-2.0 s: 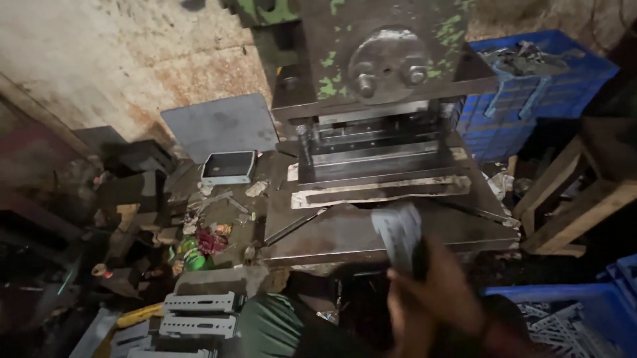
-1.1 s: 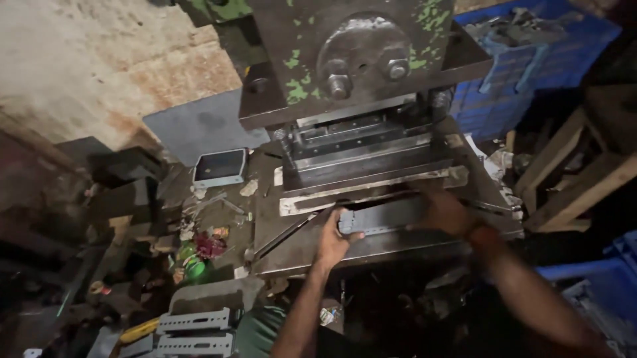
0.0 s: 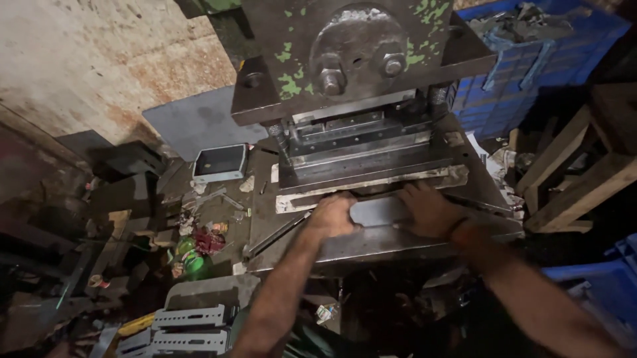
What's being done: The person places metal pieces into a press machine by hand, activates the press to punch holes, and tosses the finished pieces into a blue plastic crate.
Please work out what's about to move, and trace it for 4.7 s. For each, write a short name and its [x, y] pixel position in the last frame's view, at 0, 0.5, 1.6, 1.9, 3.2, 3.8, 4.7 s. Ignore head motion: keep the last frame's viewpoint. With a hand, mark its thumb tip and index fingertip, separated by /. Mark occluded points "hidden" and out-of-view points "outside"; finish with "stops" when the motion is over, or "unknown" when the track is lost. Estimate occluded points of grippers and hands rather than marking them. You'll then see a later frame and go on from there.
stack of perforated metal strips: [386, 212] [380, 220] [382, 230] [381, 227] [385, 223] stops
left hand: [360, 230]/[355, 206] [368, 239]/[353, 204] [323, 209]/[334, 203] [322, 206]/[337, 210] [331, 157]/[334, 144] [393, 197]/[379, 174] [364, 232]/[369, 230]
right hand: [396, 226]/[397, 191] [397, 223]/[397, 197] [441, 200]/[416, 195] [433, 195]/[412, 204] [503, 294]/[505, 281] [507, 290]/[507, 285] [373, 175]/[376, 148]

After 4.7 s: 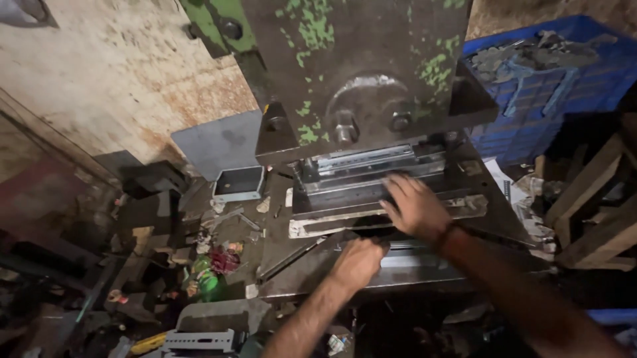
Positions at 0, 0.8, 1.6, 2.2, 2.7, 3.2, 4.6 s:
perforated metal strip: [365, 157] [605, 329] [386, 220] [484, 216] [575, 317] [554, 329] [387, 205]
perforated metal strip: hidden [377, 154] [362, 167] [483, 248] [590, 320] hidden hidden
perforated metal strip: hidden hidden hidden [361, 180] [365, 160] [361, 157] hidden
left hand: [374, 260]/[380, 258] [370, 168]/[363, 166] [368, 253]/[374, 252] [345, 194]/[348, 183] [344, 172]/[347, 167] [393, 193]/[379, 177] [356, 239]/[363, 220]
right hand: [383, 204]/[386, 178] [569, 329]/[560, 325] [415, 223]/[401, 201] [482, 228]/[480, 211] [540, 322]/[541, 321] [535, 323]/[535, 320] [422, 218]/[422, 193]

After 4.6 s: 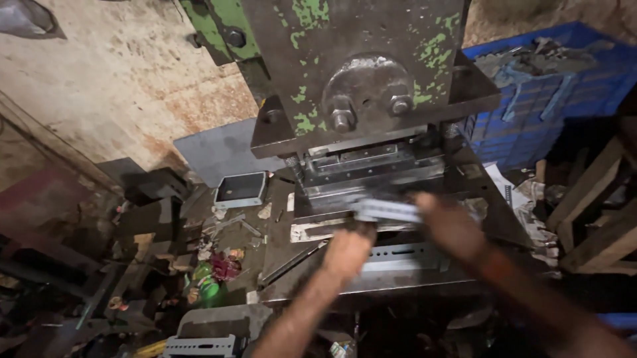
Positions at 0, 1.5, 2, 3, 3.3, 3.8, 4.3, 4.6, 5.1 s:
perforated metal strip: [393, 211] [367, 193] [564, 247] [429, 235] [370, 194] [487, 224] outside outside hidden
left hand: [361, 246]/[368, 227] [379, 266]/[386, 267] [350, 177]/[353, 169] [393, 254]/[378, 251] [397, 254]/[382, 251] [403, 255]/[386, 253] [388, 255]/[372, 255] [386, 257]/[369, 258] [373, 259]/[361, 244]
right hand: [429, 225]/[428, 199] [389, 192]/[386, 183] [522, 278]/[525, 269] [468, 243]/[454, 226] [398, 197]/[388, 182] [470, 237]/[482, 220] outside outside outside

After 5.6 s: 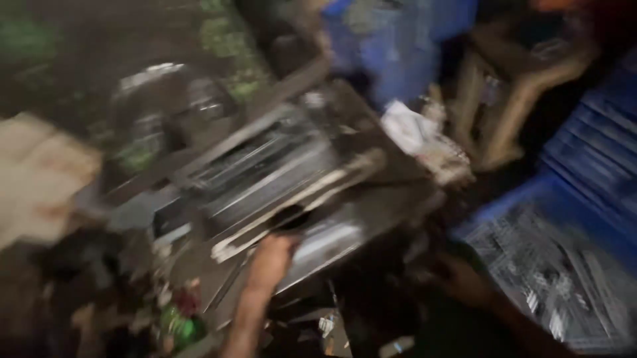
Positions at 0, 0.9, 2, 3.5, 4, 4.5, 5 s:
perforated metal strip: hidden [254, 158] [263, 173] [291, 210] [355, 158] [478, 211] [397, 199]
perforated metal strip: hidden hidden hidden [254, 169] [380, 186] [491, 202] hidden
perforated metal strip: hidden hidden hidden hidden [261, 187] [245, 164] [245, 164]
left hand: [286, 249]/[296, 241] [302, 203]/[286, 188] [303, 246]/[308, 240] [308, 248]/[311, 249] [266, 209]/[263, 192] [299, 189]/[284, 180] [307, 248]/[308, 246]
right hand: [430, 279]/[427, 261] [438, 259]/[438, 248] [278, 182]/[269, 169] [316, 198]/[294, 183] [374, 187]/[367, 169] [468, 231]/[467, 223] [416, 218]/[410, 201]

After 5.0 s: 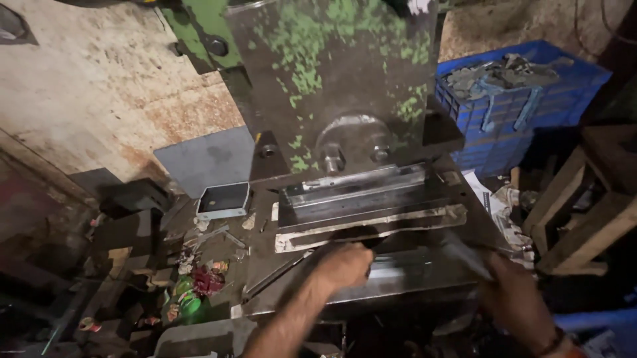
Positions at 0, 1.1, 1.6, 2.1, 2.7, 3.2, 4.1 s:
perforated metal strip: [468, 257] [566, 262] [526, 264] [378, 222] [538, 236] [557, 297] [347, 200]
left hand: [361, 271]/[362, 269] [339, 184]/[341, 180] [367, 274]/[360, 264] [366, 272]/[367, 275] [335, 193]/[337, 184] [390, 225]/[373, 201] [377, 254]/[368, 258]
right hand: [484, 283]/[483, 263] [532, 280]/[536, 275] [521, 282]/[533, 260] [403, 221]/[398, 211] [492, 261]/[495, 254] [534, 309]/[551, 292] [368, 199]/[367, 188]

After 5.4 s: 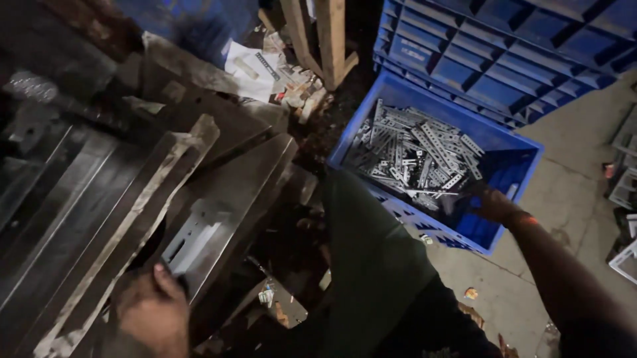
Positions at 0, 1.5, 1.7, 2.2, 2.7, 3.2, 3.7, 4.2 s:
perforated metal strip: hidden hidden hidden outside outside [292, 156] [217, 187] outside
perforated metal strip: hidden hidden hidden hidden hidden [5, 214] outside outside
left hand: [158, 268]/[154, 277] [115, 207]/[83, 190] [156, 244]/[145, 229] [153, 251]/[159, 241] [176, 274]/[176, 265] [41, 223]/[33, 219] [172, 269]/[167, 266] [175, 272]/[182, 268]
right hand: [463, 209]/[459, 189] [332, 207]/[327, 199] [324, 206]/[320, 198] [250, 181]/[243, 166] [80, 237]/[46, 230] [327, 153]/[323, 137] [273, 166]/[280, 167] [90, 224]/[23, 222]

